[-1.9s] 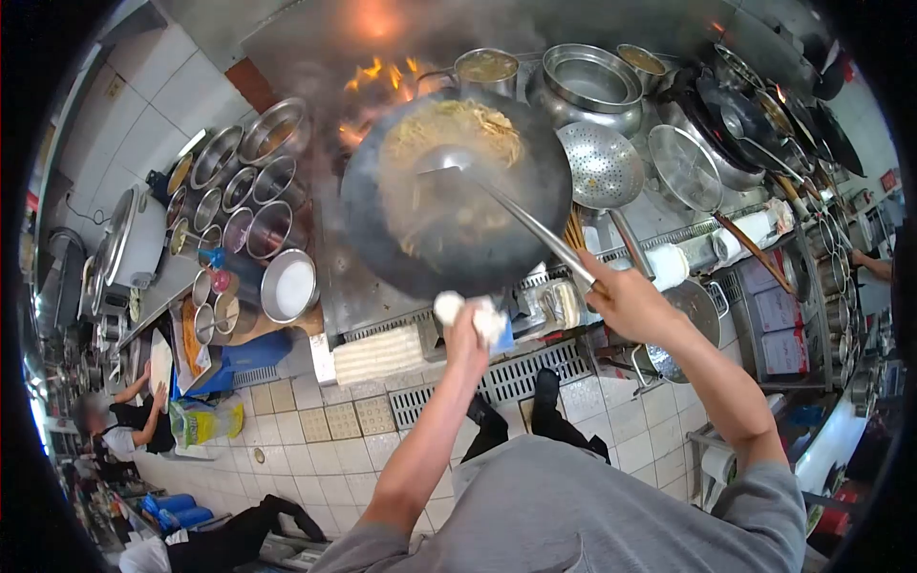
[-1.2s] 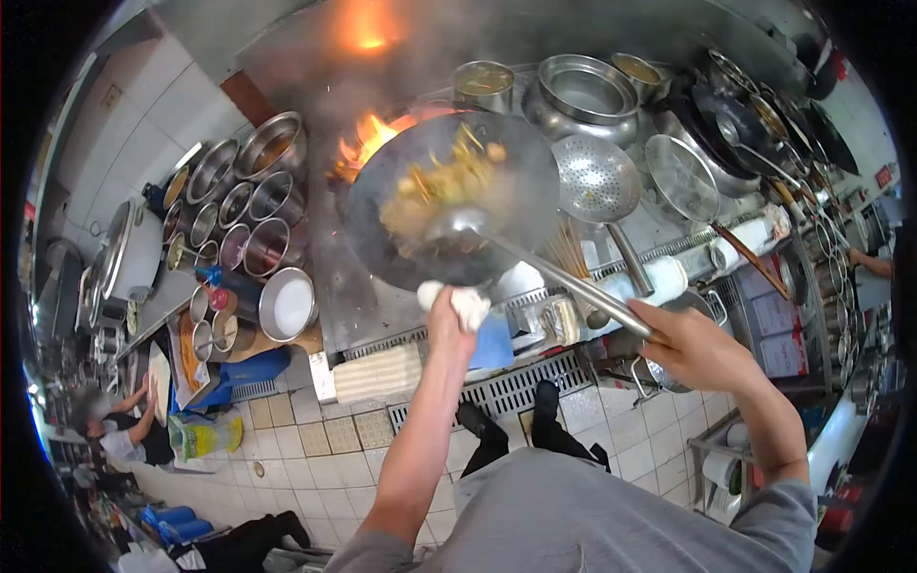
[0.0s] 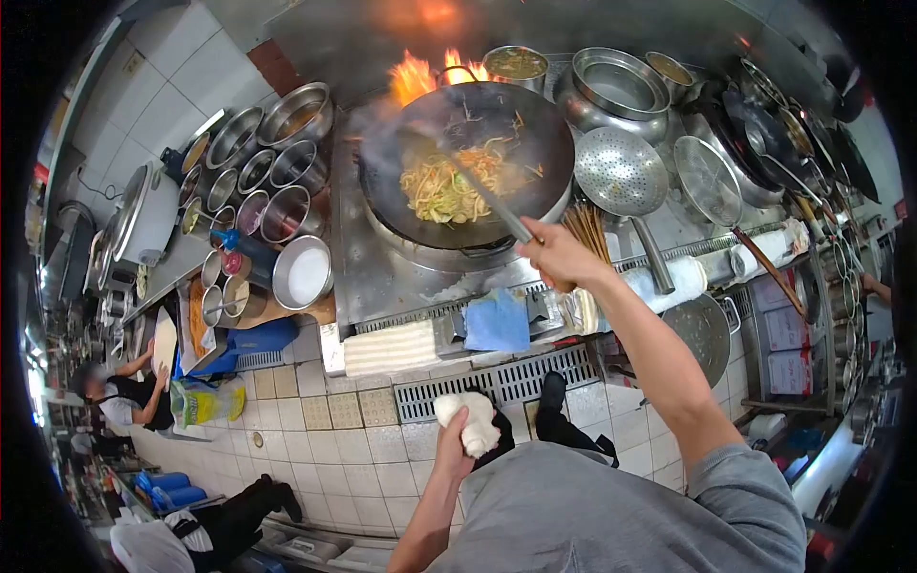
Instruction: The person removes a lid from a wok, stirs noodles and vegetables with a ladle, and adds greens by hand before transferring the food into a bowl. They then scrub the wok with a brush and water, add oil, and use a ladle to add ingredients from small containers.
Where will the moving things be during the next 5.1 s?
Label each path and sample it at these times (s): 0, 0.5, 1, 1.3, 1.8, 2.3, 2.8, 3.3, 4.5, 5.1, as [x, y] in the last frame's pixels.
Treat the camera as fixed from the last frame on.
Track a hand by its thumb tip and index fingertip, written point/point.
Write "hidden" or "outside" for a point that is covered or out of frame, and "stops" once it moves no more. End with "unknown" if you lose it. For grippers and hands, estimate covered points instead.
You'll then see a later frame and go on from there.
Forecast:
black two-handled wok: [467, 166] [467, 166] [474, 177] [473, 176] [473, 188] [449, 161] [437, 166] [437, 166] [471, 164] [474, 179]
long steel ladle with wooden grip: [487, 198] [585, 219] [594, 286] [552, 247] [547, 224] [442, 177] [261, 137] [421, 157] [601, 237] [571, 270]
wadded white cloth: [467, 420] [462, 312] [479, 273] [479, 287] [486, 312] [454, 268] [382, 447] [381, 430] [454, 270] [477, 275]
stir-fried noodles and vegetables: [458, 183] [476, 187] [477, 181] [466, 165] [455, 136] [405, 167] [363, 176] [363, 176] [470, 163] [488, 180]
left hand: [462, 409]/[479, 404] [457, 298]/[465, 294] [470, 253]/[478, 251] [473, 273]/[481, 271] [488, 301]/[486, 295] [460, 256]/[462, 255] [380, 440]/[383, 433] [375, 421]/[385, 412] [432, 250]/[460, 255] [483, 259]/[485, 260]
right hand: [522, 251]/[521, 224] [627, 316]/[629, 269] [677, 397]/[670, 340] [628, 339]/[621, 288] [617, 309]/[612, 260] [501, 287]/[504, 242] [267, 147]/[269, 144] [452, 220]/[453, 207] [653, 331]/[653, 298] [651, 363]/[642, 322]

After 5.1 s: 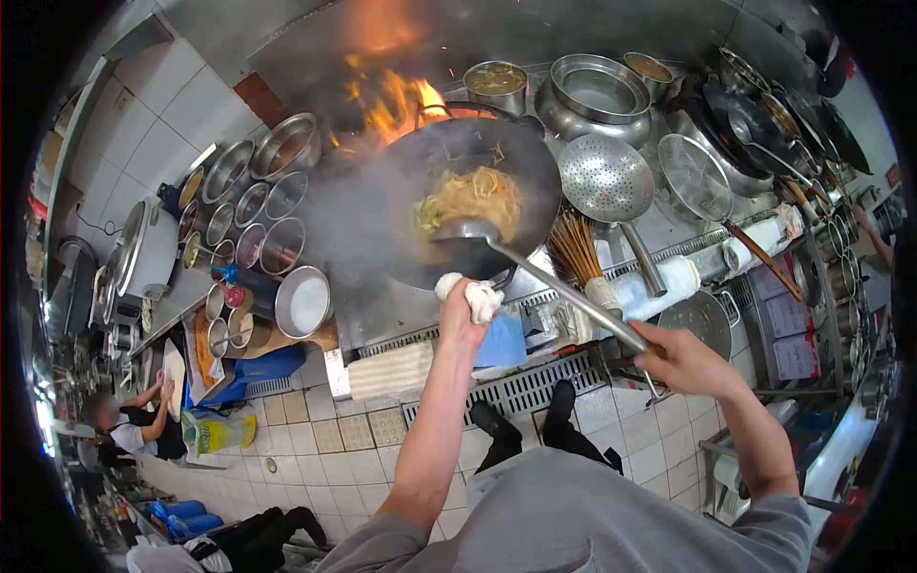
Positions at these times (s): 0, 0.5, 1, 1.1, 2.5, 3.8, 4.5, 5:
black two-handled wok: [458, 202] [462, 208] [454, 193] [453, 188] [462, 216] [470, 229] [467, 211] [461, 213]
long steel ladle with wooden grip: [556, 285] [551, 268] [549, 243] [537, 215] [544, 303] [536, 236] [528, 225] [581, 227]
wadded white cloth: [468, 295] [475, 299] [464, 283] [464, 277] [472, 311] [482, 351] [474, 319] [443, 338]
stir-fried noodles and vegetables: [468, 205] [460, 202] [449, 208] [450, 202] [446, 228] [452, 196] [458, 202] [452, 191]
left hand: [473, 279]/[475, 280] [474, 282]/[479, 282] [465, 271]/[468, 271] [466, 262]/[469, 262] [474, 299]/[476, 298] [492, 342]/[491, 325] [479, 313]/[479, 308] [453, 336]/[448, 318]
right hand: [640, 370]/[630, 329] [640, 338]/[625, 297] [629, 342]/[623, 300] [598, 308]/[595, 267] [642, 383]/[631, 328] [620, 301]/[609, 278] [608, 282]/[597, 254] [607, 328]/[615, 290]

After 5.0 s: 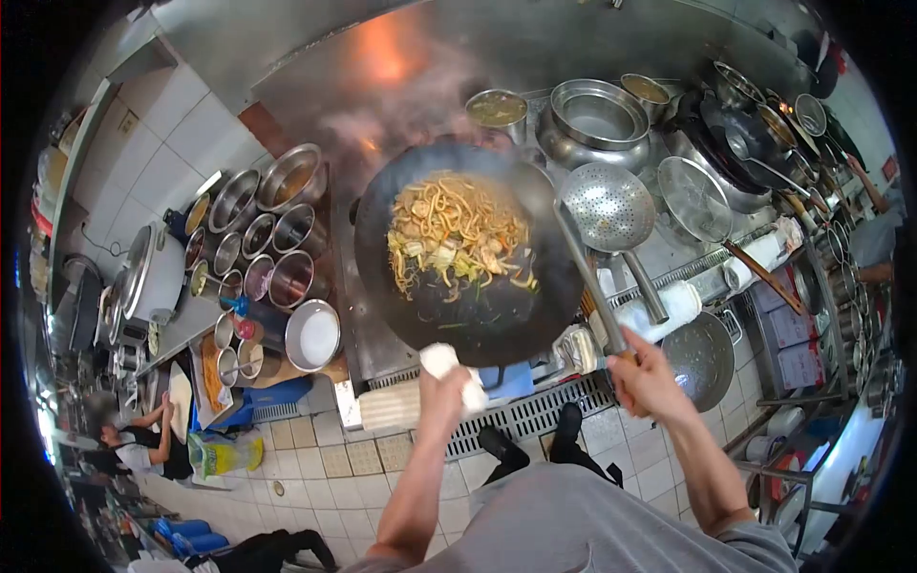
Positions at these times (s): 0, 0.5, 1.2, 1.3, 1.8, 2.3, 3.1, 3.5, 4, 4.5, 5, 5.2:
black two-handled wok: [468, 254] [473, 270] [489, 272] [528, 274] [520, 325] [570, 510] outside outside outside outside outside outside
long steel ladle with wooden grip: [585, 269] [592, 316] [548, 364] [548, 364] [500, 389] [484, 542] outside outside outside outside outside outside
wadded white cloth: [453, 374] [436, 392] hidden hidden hidden hidden outside outside outside outside outside outside
stir-fried noodles and vegetables: [458, 232] [490, 256] [499, 265] [531, 273] [517, 333] [555, 509] outside outside outside outside outside outside
left hand: [463, 372]/[458, 355] [446, 383]/[443, 376] [451, 383]/[464, 376] [491, 388]/[496, 385] [477, 417]/[481, 422] [461, 522]/[452, 523] outside outside outside outside outside outside
right hand: [610, 363]/[617, 325] [644, 356]/[615, 364] [551, 407]/[547, 419] [574, 398]/[547, 435] [500, 427]/[495, 440] outside outside outside outside outside outside outside

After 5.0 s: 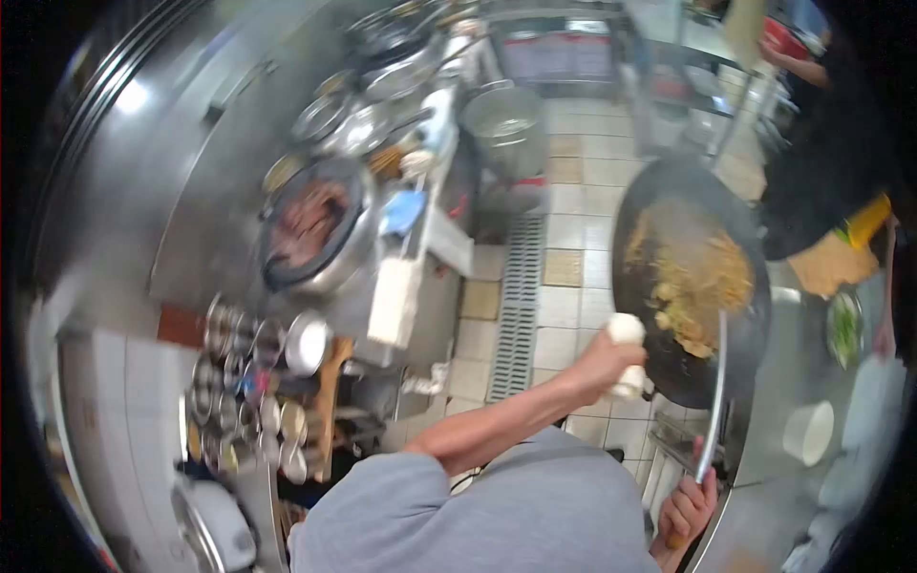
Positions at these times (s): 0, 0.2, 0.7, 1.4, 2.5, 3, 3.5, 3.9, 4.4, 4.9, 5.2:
black two-handled wok: [691, 282] [708, 305] [782, 346] [814, 341] [843, 356] [839, 355] [848, 341] [854, 348] [853, 357] [851, 347] [852, 341]
long steel ladle with wooden grip: [718, 401] [742, 423] [775, 503] [786, 530] [829, 421] [813, 463] [773, 510] [773, 504] [776, 492] [799, 464] [775, 488]
wadded white cloth: [626, 352] [646, 381] [665, 400] [719, 389] [754, 356] [751, 349] [773, 346] [778, 352] [779, 368] [772, 351] [775, 346]
stir-fried noodles and vegetables: [699, 284] [717, 306] [825, 388] [841, 415] [840, 377] [836, 396] [837, 379] [844, 395] [846, 412] [839, 401] [837, 386]
left hand: [642, 353]/[642, 343] [657, 384]/[656, 374] [686, 413]/[692, 401] [728, 393]/[730, 384] [765, 364]/[765, 355] [763, 359]/[762, 347] [785, 351]/[783, 343] [790, 357]/[789, 349] [790, 371]/[788, 363] [785, 356]/[784, 343] [786, 352]/[786, 339]
right hand: [715, 468]/[698, 439] [734, 490]/[720, 463] outside/[746, 546] outside/[753, 556] [770, 497]/[807, 475] [749, 543]/[783, 524] outside/[741, 563] [708, 572]/[741, 559] [712, 569]/[745, 557] [733, 547]/[768, 528] [714, 559]/[747, 542]

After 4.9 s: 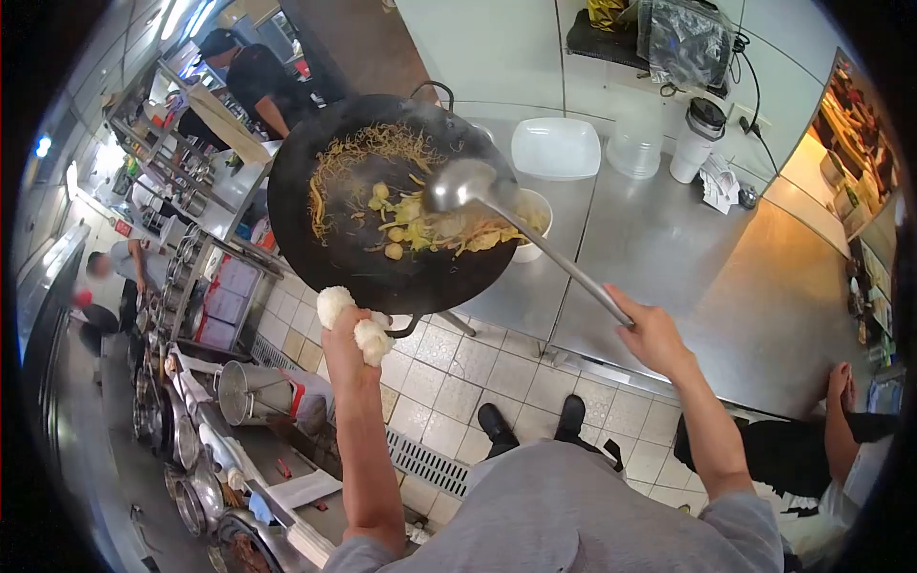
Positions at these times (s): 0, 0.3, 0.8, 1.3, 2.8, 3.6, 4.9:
black two-handled wok: [394, 205] [393, 201] [397, 195] [391, 180] [389, 178] [396, 179] [378, 177]
long steel ladle with wooden grip: [547, 248] [577, 273] [582, 273] [597, 282] [590, 267] [524, 268] [582, 267]
wadded white cloth: [354, 324] [356, 316] [360, 306] [369, 284] [352, 285] [350, 291] [330, 300]
stir-fried noodles and vegetables: [441, 223] [434, 224] [446, 219] [452, 204] [472, 218] [526, 218] [526, 218]
left hand: [362, 310]/[358, 305] [364, 305]/[360, 299] [367, 293]/[362, 288] [379, 271]/[364, 260] [361, 274]/[353, 268] [359, 276]/[353, 271] [336, 285]/[333, 281]
right hand: [628, 331]/[612, 287] [644, 349]/[631, 309] [650, 356]/[641, 317] [649, 370]/[647, 330] [654, 348]/[646, 310] [604, 348]/[592, 307] [647, 349]/[637, 311]

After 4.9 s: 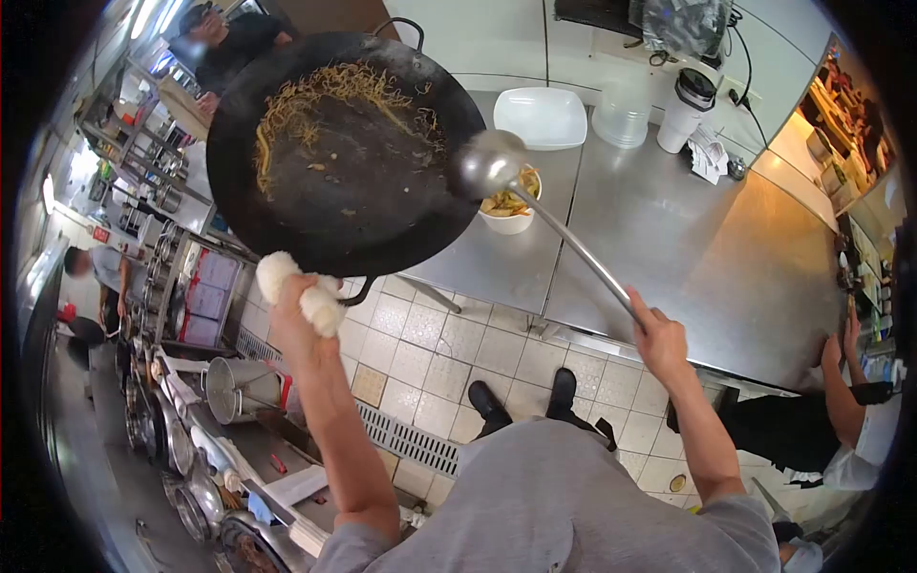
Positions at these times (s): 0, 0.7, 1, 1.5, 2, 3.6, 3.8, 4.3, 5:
black two-handled wok: [347, 155] [363, 149] [360, 154] [340, 180] [286, 387] [249, 562] stops
long steel ladle with wooden grip: [570, 241] [398, 201] [534, 252] [615, 233] [396, 330] [195, 544] [183, 539] [176, 523] [167, 498]
wadded white cloth: [301, 292] [325, 282] [318, 287] [299, 321] [302, 519] [258, 549] [266, 547] [273, 522] [285, 484]
metal swivel faucet: hidden hidden hidden hidden hidden [127, 524] [127, 524] [125, 516] [122, 506]
left hand: [306, 275]/[303, 270] [333, 269]/[319, 258] [327, 272]/[314, 264] [303, 305]/[298, 300] [289, 507]/[288, 510] [254, 550]/[257, 550] [261, 551]/[268, 550] unknown
right hand: [641, 325]/[630, 286] [478, 316]/[475, 257] [616, 330]/[606, 292] [691, 329]/[685, 289] [485, 396]/[493, 392] [204, 541]/[206, 538] [189, 531]/[190, 530] unknown

